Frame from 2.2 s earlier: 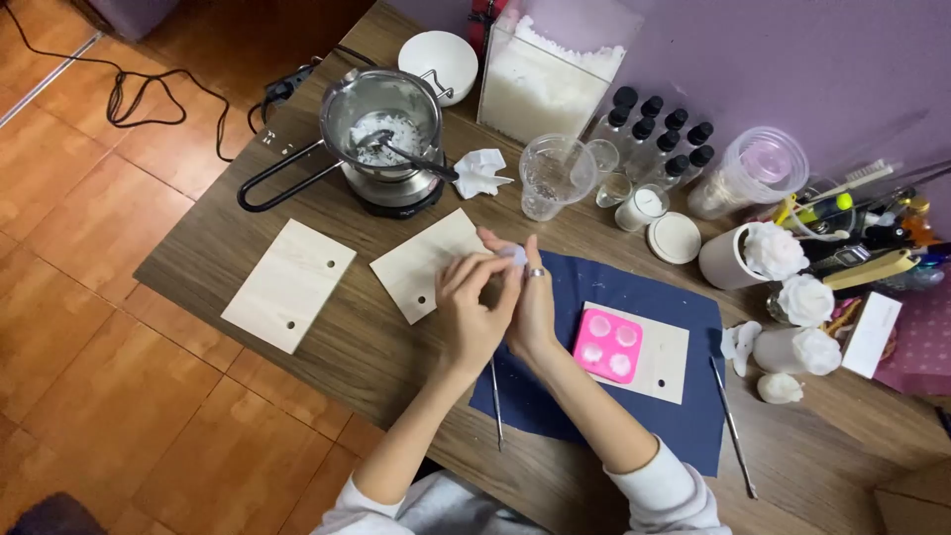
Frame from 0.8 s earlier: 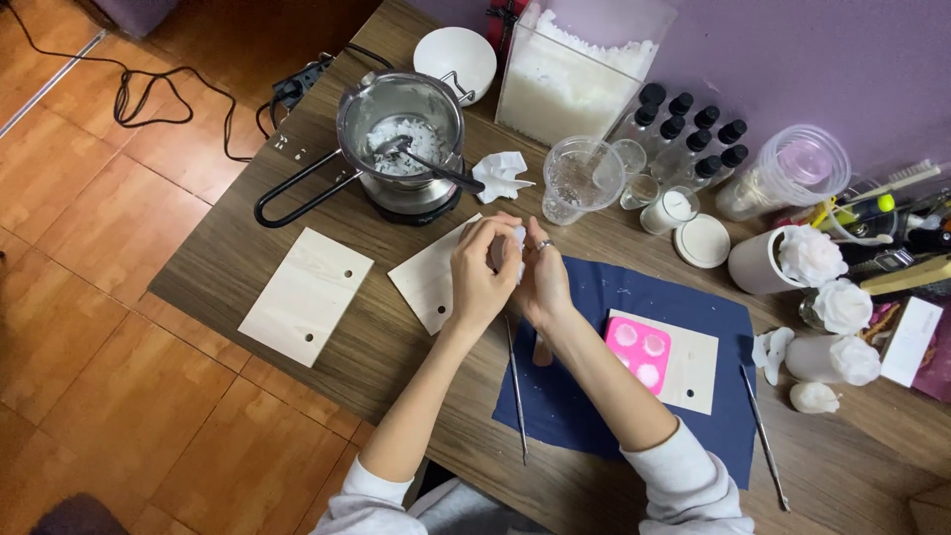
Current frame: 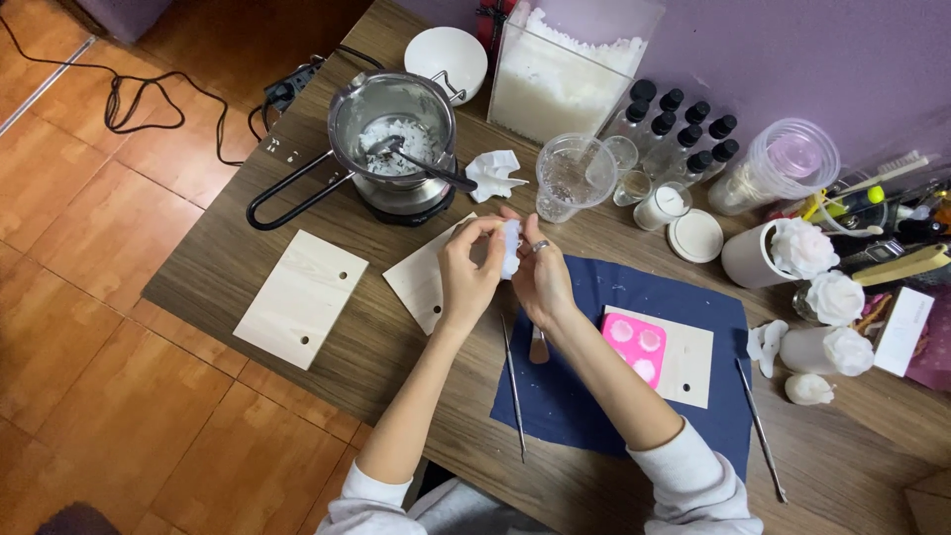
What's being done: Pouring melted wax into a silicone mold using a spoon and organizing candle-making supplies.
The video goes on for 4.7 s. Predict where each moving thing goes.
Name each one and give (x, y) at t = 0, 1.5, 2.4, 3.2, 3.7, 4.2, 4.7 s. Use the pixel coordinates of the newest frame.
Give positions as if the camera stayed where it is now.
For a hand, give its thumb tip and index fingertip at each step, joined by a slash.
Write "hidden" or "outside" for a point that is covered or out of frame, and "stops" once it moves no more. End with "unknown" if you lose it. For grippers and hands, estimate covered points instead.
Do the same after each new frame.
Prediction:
round translucent silicone mold: (510, 248) (509, 228) (463, 225) (478, 210) (482, 208) (486, 211) (487, 215)
left hand: (502, 232)/(506, 230) (502, 232)/(504, 229) (447, 220)/(447, 210) (472, 210)/(464, 195) (473, 215)/(464, 200) (475, 219)/(469, 202) (479, 223)/(468, 209)
right hand: (531, 213)/(506, 209) (527, 212)/(507, 221) (396, 89)/(378, 77) (495, 236)/(491, 209) (497, 231)/(498, 222) (511, 232)/(506, 233) (518, 237)/(509, 236)

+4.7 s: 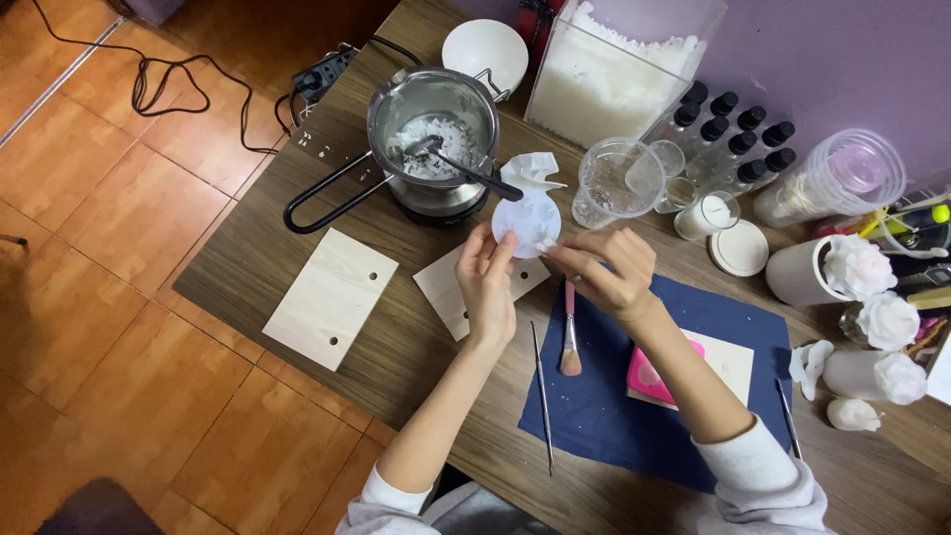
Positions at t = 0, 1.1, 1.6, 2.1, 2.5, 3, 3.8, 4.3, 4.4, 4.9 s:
round translucent silicone mold: (526, 224) (530, 218) (526, 210) (519, 221) (533, 224) (540, 239) (547, 250) (554, 258) (551, 265) (568, 290)
left hand: (516, 232)/(504, 216) (516, 232)/(508, 218) (512, 228)/(508, 209) (521, 242)/(505, 209) (510, 232)/(499, 207) (514, 237)/(518, 225) (516, 250)/(518, 233) (530, 249)/(533, 237) (530, 253)/(531, 239) (577, 286)/(571, 257)
right hand: (559, 250)/(549, 249) (583, 187)/(585, 183) (531, 235)/(529, 229) (532, 242)/(531, 233) (559, 185)/(561, 182) (487, 127)/(455, 89) (451, 145)/(484, 139) (464, 135)/(482, 122) (489, 110)/(508, 105) (732, 359)/(738, 360)

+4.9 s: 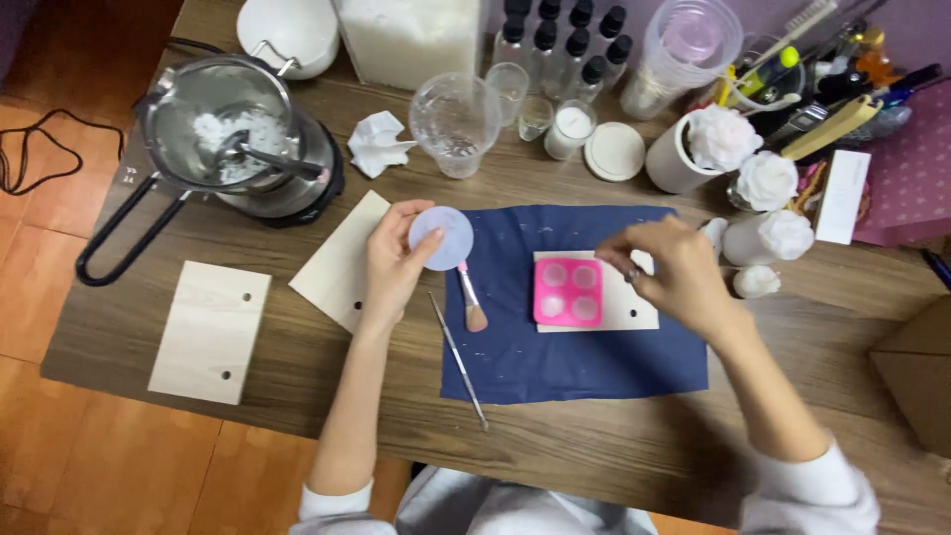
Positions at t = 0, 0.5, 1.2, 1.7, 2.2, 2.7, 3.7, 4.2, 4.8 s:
round translucent silicone mold: (441, 238) (441, 244) (423, 257) (423, 256) (408, 269) stops
left hand: (443, 232)/(430, 204) (445, 230)/(443, 206) (423, 243)/(419, 257) (428, 243)/(429, 242) (521, 311)/(532, 307) (543, 325)/(548, 318) (543, 325)/(549, 323) stops
right hand: (597, 256)/(602, 255) (509, 186)/(528, 186) (195, 138)/(230, 124) (407, 138)/(391, 137) (599, 300)/(606, 294) (575, 328)/(583, 287) stops

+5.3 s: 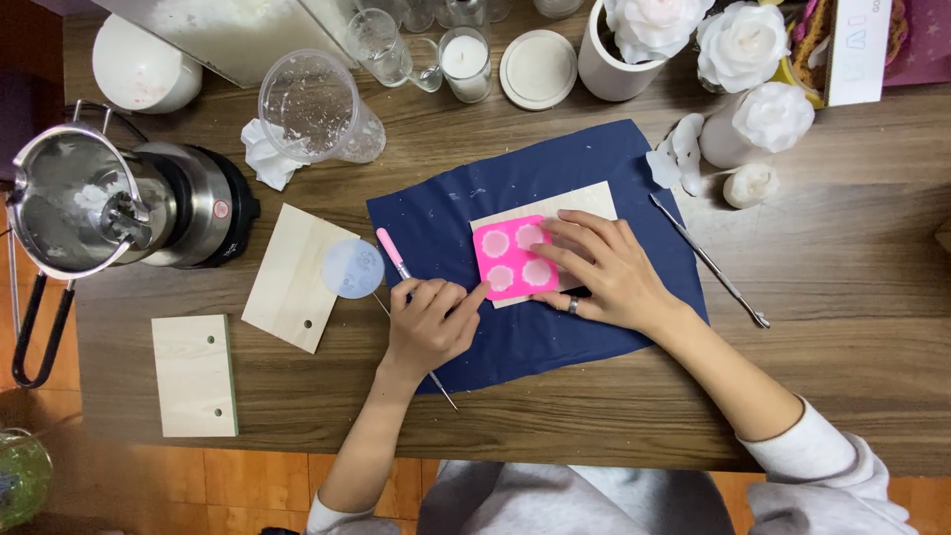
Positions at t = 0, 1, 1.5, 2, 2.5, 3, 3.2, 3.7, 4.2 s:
left hand: (464, 290)/(490, 287) (473, 300)/(498, 284) (508, 317)/(507, 270) (509, 320)/(510, 274) (505, 320)/(507, 280) (503, 308)/(497, 258) (514, 307)/(507, 252) (521, 317)/(502, 251) (534, 310)/(515, 239)
right hand: (533, 295)/(532, 251) (533, 295)/(534, 252) (533, 295)/(532, 251) (533, 296)/(532, 250) (536, 311)/(539, 280) (540, 295)/(531, 252) (534, 294)/(526, 233) (530, 298)/(522, 233) (528, 292)/(527, 224)

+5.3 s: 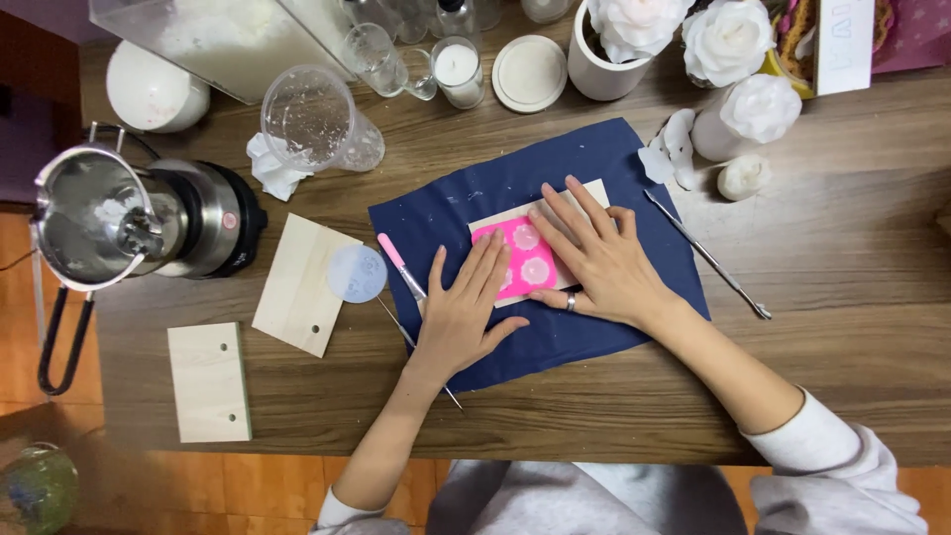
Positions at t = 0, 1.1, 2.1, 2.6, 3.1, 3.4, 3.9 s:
left hand: (535, 322)/(512, 248) (537, 308)/(512, 224) (542, 305)/(516, 224) (512, 275)/(499, 225) (547, 304)/(524, 229) (553, 307)/(527, 221) (534, 292)/(496, 212)
right hand: (525, 296)/(529, 217) (550, 303)/(515, 219) (537, 300)/(521, 221) (535, 307)/(512, 237) (575, 235)/(576, 230) (577, 234)/(593, 249) (573, 238)/(580, 245)

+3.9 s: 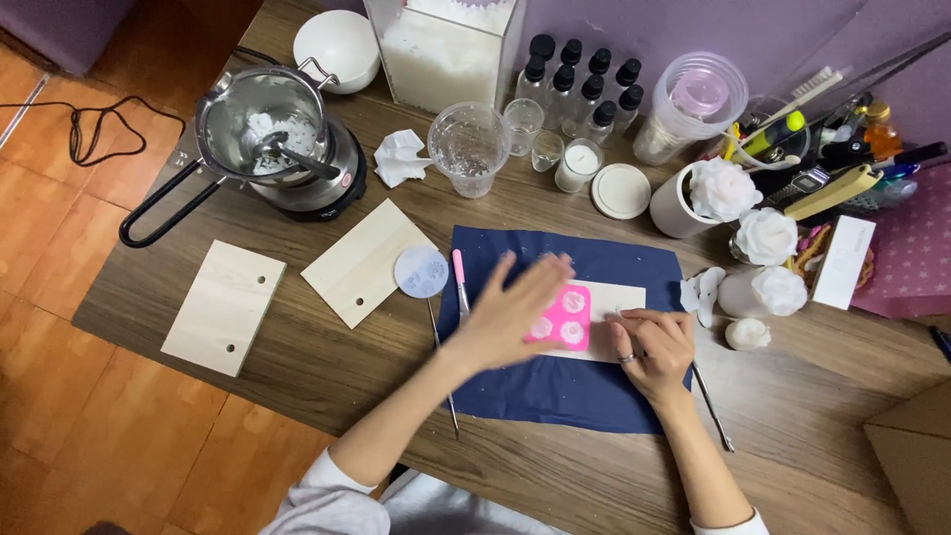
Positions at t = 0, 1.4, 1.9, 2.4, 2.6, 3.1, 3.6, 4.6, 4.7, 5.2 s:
round translucent silicone mold: (421, 272) (404, 268) (440, 232) (434, 247) (427, 251) (419, 249) (390, 254) (375, 264) stops
left hand: (571, 349)/(571, 273) (359, 224)/(428, 208) (384, 221)/(419, 210) (416, 241)/(418, 218) (407, 240)/(410, 215) (398, 237)/(390, 209) (383, 247)/(389, 238) (254, 214)/(242, 187) (251, 206)/(235, 180) (242, 200)/(234, 192)
right hand: (617, 320)/(617, 329) (422, 285)/(427, 293) (449, 230)/(446, 210) (438, 241)/(431, 233) (425, 246)/(421, 237) (416, 235)/(422, 230) (277, 106)/(291, 100) (404, 204)/(393, 168) stops

